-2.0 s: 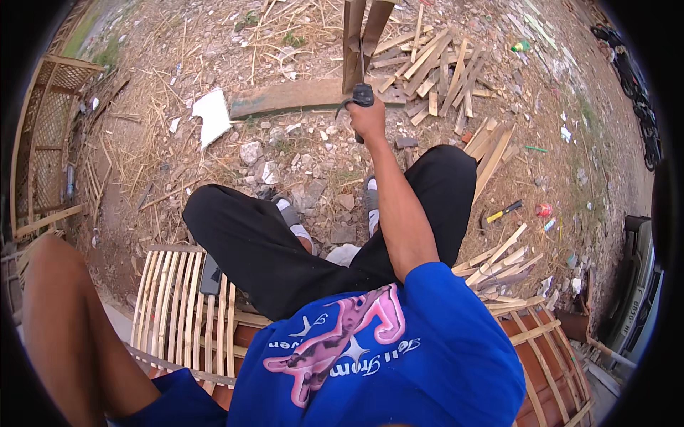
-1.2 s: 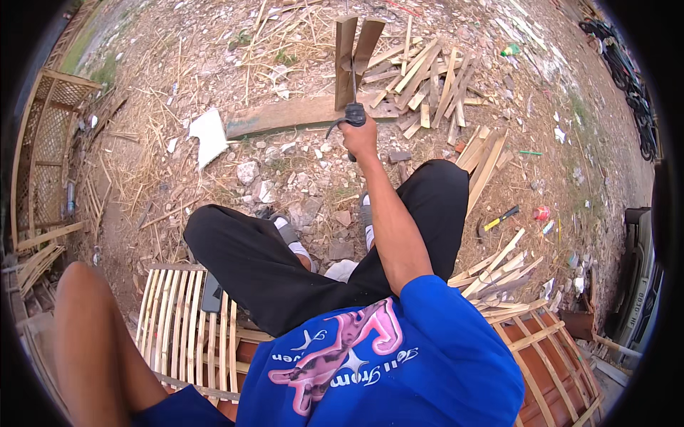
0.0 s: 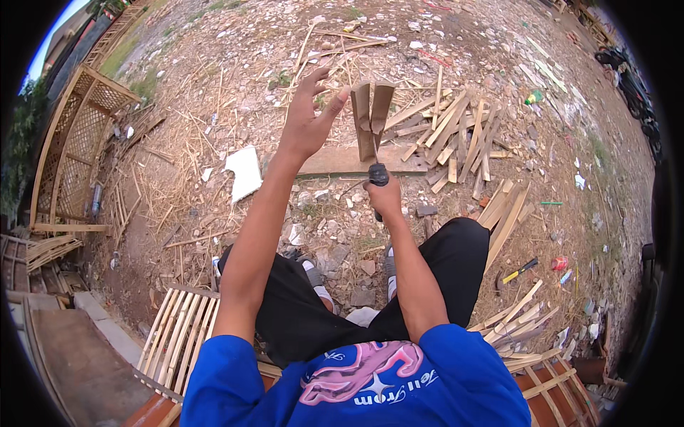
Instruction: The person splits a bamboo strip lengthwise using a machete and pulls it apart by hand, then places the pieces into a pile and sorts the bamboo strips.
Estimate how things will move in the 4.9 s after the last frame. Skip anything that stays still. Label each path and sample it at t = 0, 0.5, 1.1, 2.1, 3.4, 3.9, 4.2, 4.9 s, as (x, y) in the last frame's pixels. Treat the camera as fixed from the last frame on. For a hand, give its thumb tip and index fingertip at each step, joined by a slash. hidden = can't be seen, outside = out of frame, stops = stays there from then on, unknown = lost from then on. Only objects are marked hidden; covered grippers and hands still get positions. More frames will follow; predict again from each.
machete with black handle: (376, 156) (371, 149) (372, 163) (361, 162) (366, 160) (367, 156) (370, 157) (382, 172)
split bamboo strip: (362, 125) (358, 107) (359, 130) (336, 126) (359, 126) (354, 129) (360, 126) (377, 132)
split bamboo strip: (378, 122) (380, 105) (374, 125) (353, 124) (371, 115) (366, 115) (375, 117) (395, 132)
left hand: (348, 94)/(327, 70) (384, 91)/(373, 66) (376, 95)/(358, 78) (339, 90)/(332, 84) (373, 71)/(369, 74) (371, 64)/(363, 71) (383, 71)/(375, 79) (369, 114)/(320, 48)
right hand: (365, 187)/(371, 182) (361, 186)/(369, 177) (363, 192)/(370, 185) (357, 184)/(370, 168) (358, 184)/(370, 172) (361, 180)/(372, 169) (360, 183)/(372, 173) (370, 190)/(379, 182)

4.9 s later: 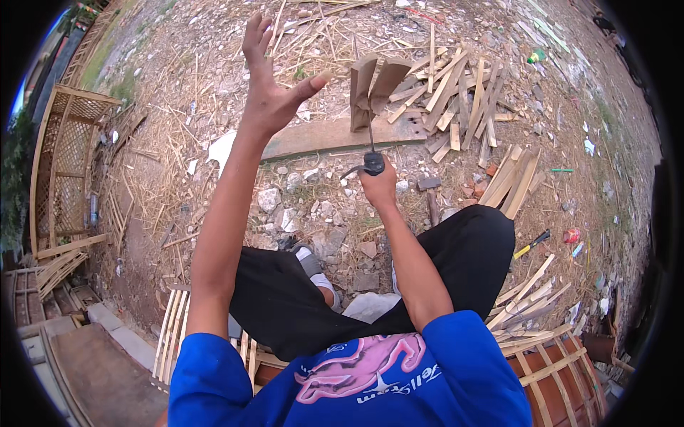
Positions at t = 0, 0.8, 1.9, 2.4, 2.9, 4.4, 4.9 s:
machete with black handle: (372, 141) (354, 90) (348, 128) (346, 129) (320, 83) (376, 110) (387, 149)
split bamboo strip: (360, 96) (328, 37) (321, 88) (312, 90) hidden (352, 90) (269, 81)
split bamboo strip: (382, 94) (355, 27) (337, 77) (329, 80) hidden (378, 91) (378, 91)
left hand: (334, 80)/(262, 10) outside (334, 38)/(320, 41) (308, 38)/(302, 40) unknown
right hand: (360, 163)/(369, 153) (338, 137)/(350, 124) (346, 159)/(356, 146) (344, 158)/(354, 143) (316, 133)/(328, 116) (387, 159)/(396, 146) (382, 184)/(393, 178)

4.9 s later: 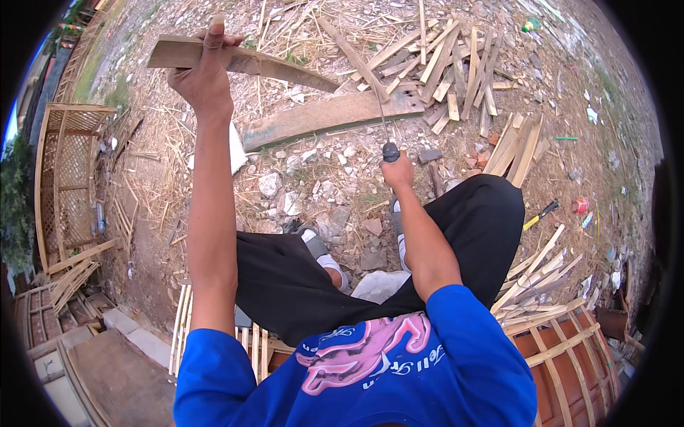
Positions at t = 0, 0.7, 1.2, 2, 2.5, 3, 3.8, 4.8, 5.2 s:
machete with black handle: (385, 126) (341, 146) (325, 159) stops
split bamboo strip: (251, 63) (194, 151) (194, 160) (183, 174) (203, 138) (241, 150) (204, 150) (201, 159) (185, 173)
split bamboo strip: (355, 60) (355, 60) (328, 42) (322, 51) (324, 39) (228, 18) (177, 183) (197, 153) (146, 193)
left hand: (221, 28)/(221, 29) (145, 110)/(139, 119) (123, 146)/(126, 139) (116, 159)/(119, 157) (146, 111)/(147, 115) (150, 102)/(170, 106) (107, 167)/(135, 144) (125, 157)/(134, 142) (128, 157)/(136, 142)
right hand: (382, 162)/(393, 155) (354, 179)/(369, 166) (372, 101)/(384, 89) (372, 108)/(383, 97) (349, 82)/(362, 83) (327, 79)/(342, 56) (331, 167)/(321, 131) (307, 117)/(300, 87) (249, 200)/(245, 127)

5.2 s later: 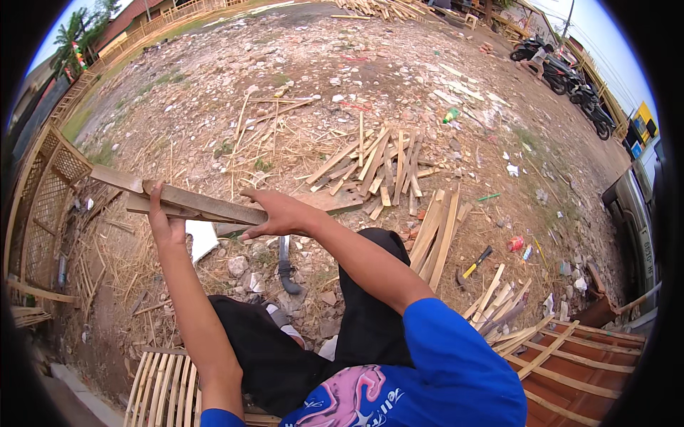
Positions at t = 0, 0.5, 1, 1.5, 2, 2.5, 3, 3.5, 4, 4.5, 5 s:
split bamboo strip: (192, 215) (207, 216) (244, 211) (263, 209) (264, 213) (251, 207) (246, 210) (249, 209) (248, 211) (246, 202) (216, 205)
split bamboo strip: (184, 199) (200, 198) (236, 174) (251, 166) (256, 165) (231, 173) (228, 170) (232, 170) (231, 171) (241, 169) (254, 154)
left hand: (157, 183)/(161, 178) (174, 176)/(166, 173) (259, 167)/(241, 162) (280, 165)/(259, 161) (287, 171)/(266, 162) (252, 156)/(236, 161) (248, 156)/(234, 163) (252, 158)/(237, 159) (251, 159)/(237, 160) (244, 166)/(233, 144) (199, 173)/(196, 147)
right hand: (246, 230)/(246, 188) (355, 130)/(319, 125) (351, 133)/(314, 128) (340, 138)/(301, 135) (344, 139)/(303, 133) (325, 143)/(311, 129) (334, 158)/(317, 133) (368, 156)/(344, 151) (368, 148)/(334, 128) (260, 224)/(259, 190) (263, 211)/(262, 186)

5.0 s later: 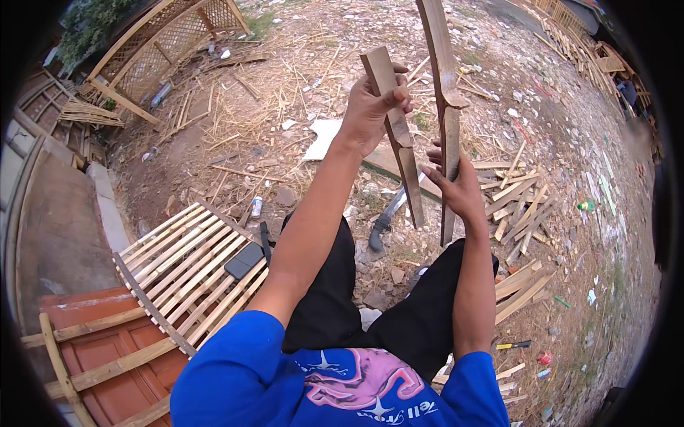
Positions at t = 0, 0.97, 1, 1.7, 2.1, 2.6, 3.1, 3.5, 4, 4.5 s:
split bamboo strip: (399, 137) (396, 135) (401, 134) (390, 141) (409, 151) (409, 153) (395, 136) (396, 138) (393, 141) (369, 137)
split bamboo strip: (449, 115) (414, 135) (420, 135) (429, 132) (427, 124) (437, 118) (443, 126) (439, 128) (453, 117) (608, 189)
left hand: (410, 97)/(409, 70) (343, 66)/(362, 66) (348, 66)/(363, 66) (344, 66)/(350, 70) (404, 89)/(386, 81) (421, 99)/(406, 85) (404, 91)/(388, 79) (409, 94)/(393, 81) (407, 98)/(391, 82) (374, 79)/(352, 70)
right hand: (424, 170)/(435, 148) (422, 194)/(430, 167) (423, 194)/(432, 168) (428, 162)/(445, 146) (437, 150)/(443, 143) (444, 147)/(446, 146) (447, 140)/(450, 153) (446, 143)/(449, 157) (450, 140)/(464, 145) (594, 160)/(594, 171)

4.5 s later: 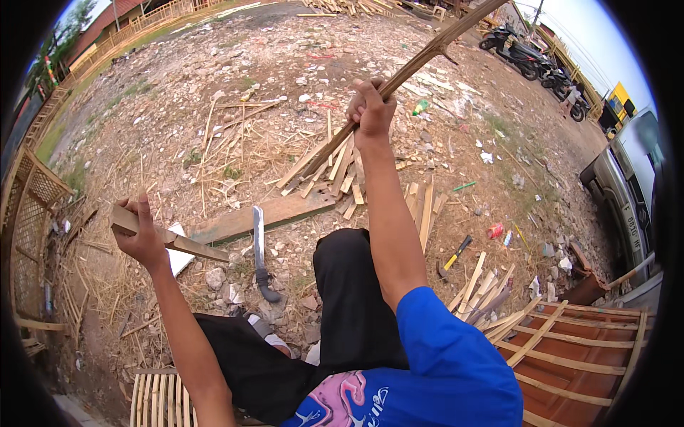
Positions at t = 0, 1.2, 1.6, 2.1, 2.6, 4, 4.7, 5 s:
split bamboo strip: (173, 240) (240, 204) (281, 208) (397, 268) (427, 224) (400, 224) (402, 241) (401, 239)
split bamboo strip: (390, 88) (287, 191) (311, 213) (407, 272) (434, 235) (408, 243) stops
left hand: (142, 195)/(127, 200) (176, 183)/(182, 170) (253, 166)/(228, 166) (228, 192)/(224, 185) (182, 205)/(181, 202) (206, 203)/(205, 201) stops
right hand: (356, 81)/(366, 88) (295, 223)/(297, 198) (313, 249)/(317, 227) (394, 291)/(404, 285) (421, 245)/(435, 237) (387, 298)/(415, 279) (392, 289)/(413, 282) (389, 282)/(412, 272)

